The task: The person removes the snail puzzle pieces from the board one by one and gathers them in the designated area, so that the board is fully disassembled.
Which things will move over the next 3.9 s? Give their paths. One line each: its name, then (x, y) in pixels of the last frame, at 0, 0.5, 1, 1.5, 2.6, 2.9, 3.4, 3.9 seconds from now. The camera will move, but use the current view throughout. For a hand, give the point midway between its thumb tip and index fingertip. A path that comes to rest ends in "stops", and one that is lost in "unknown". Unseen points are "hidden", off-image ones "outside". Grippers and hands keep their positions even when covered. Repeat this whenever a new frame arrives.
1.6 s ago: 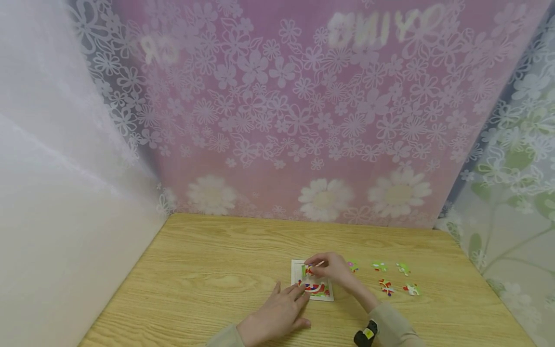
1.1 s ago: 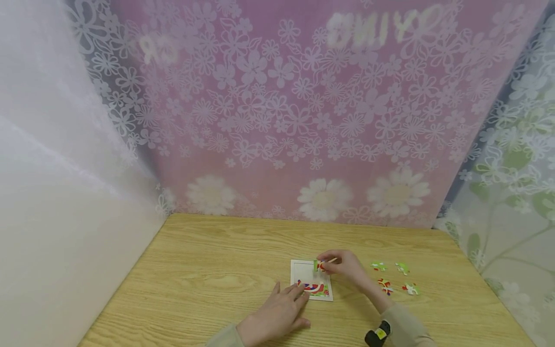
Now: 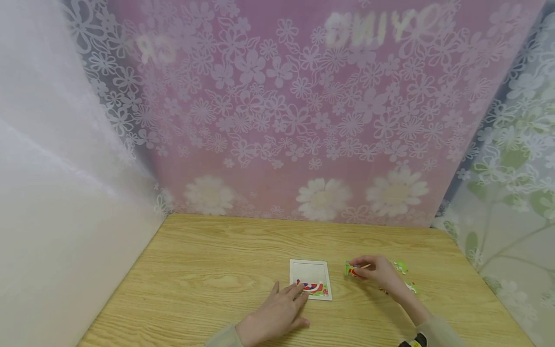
green and red puzzle piece: (351, 270) (354, 279) (354, 281) stops
right hand: (357, 267) (361, 276) (360, 278) (360, 278) (358, 272) (355, 267) (345, 263) (332, 269)

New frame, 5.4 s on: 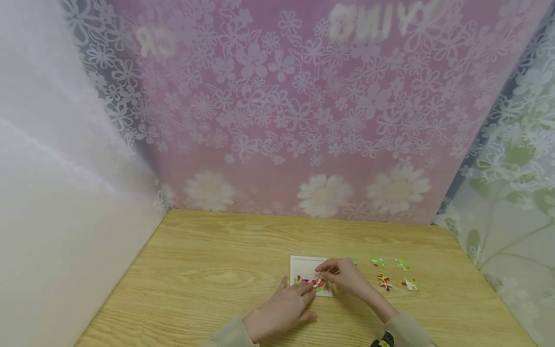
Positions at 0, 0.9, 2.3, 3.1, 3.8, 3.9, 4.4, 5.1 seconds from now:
red, white and green corner puzzle piece: (323, 285) (322, 284) (354, 272) (389, 281) (413, 295) (415, 298) (420, 306) (421, 308)
right hand: (324, 273) (327, 281) (357, 265) (396, 273) (417, 290) (419, 291) (421, 298) (421, 286)

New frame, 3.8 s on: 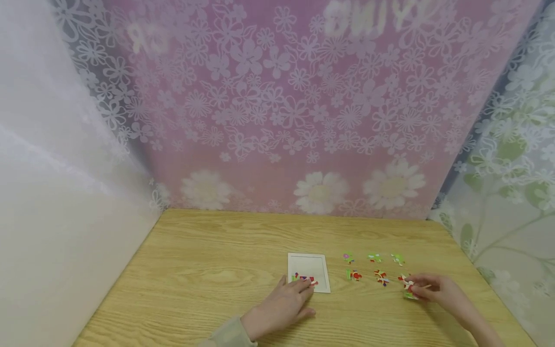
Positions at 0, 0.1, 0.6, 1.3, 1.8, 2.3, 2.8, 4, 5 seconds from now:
red, white and green corner puzzle piece: (409, 289) (411, 292) (416, 299) stops
left hand: (319, 299) (319, 299) (319, 299) (320, 299) (319, 299) (314, 297) (309, 293) stops
right hand: (413, 284) (415, 286) (417, 292) (416, 280) (398, 269) (376, 262) (351, 260) (317, 271) (315, 272)

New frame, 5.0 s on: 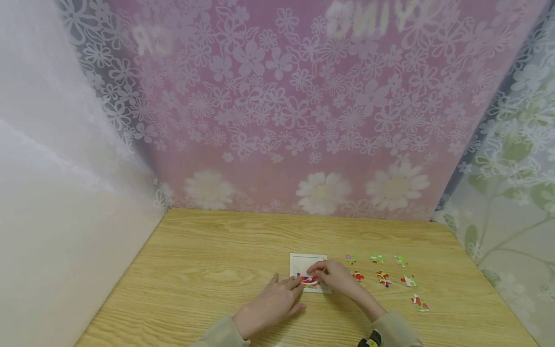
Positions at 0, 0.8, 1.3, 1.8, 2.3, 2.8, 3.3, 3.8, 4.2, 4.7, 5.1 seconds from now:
purple, red and white striped puzzle piece: (310, 281) (309, 281) (309, 281) (309, 281) (310, 282) (308, 280) (311, 278) (324, 268) (340, 266) (360, 265) (376, 275)
right hand: (316, 272) (314, 284) (315, 285) (316, 285) (317, 284) (314, 280) (316, 273) (330, 264) (346, 262) (368, 263) (382, 272)

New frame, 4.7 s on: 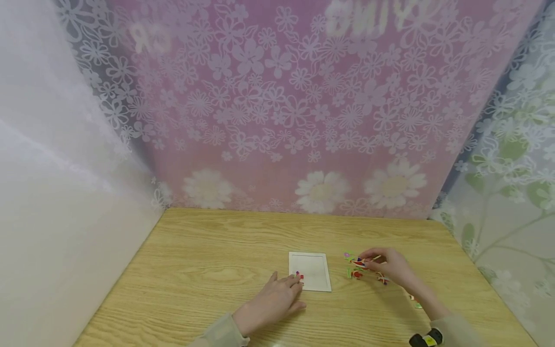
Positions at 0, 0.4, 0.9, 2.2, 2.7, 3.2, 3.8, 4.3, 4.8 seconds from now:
purple, red and white striped puzzle piece: (359, 263) (375, 273) (386, 289) (389, 300) stops
right hand: (366, 260) (380, 270) (393, 285) (395, 296) (395, 290) (386, 274) (367, 261) (348, 259) (328, 262)

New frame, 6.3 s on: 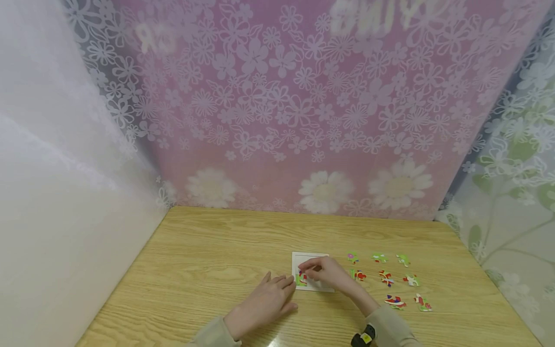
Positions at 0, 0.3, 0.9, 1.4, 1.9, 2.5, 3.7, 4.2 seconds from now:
green corner puzzle piece with red tip: (301, 280) (300, 278) (300, 279) (301, 279) (311, 271) (328, 270) (360, 287) (361, 296)
right hand: (308, 270) (306, 271) (307, 274) (308, 273) (317, 265) (334, 263) (363, 281) (364, 290)

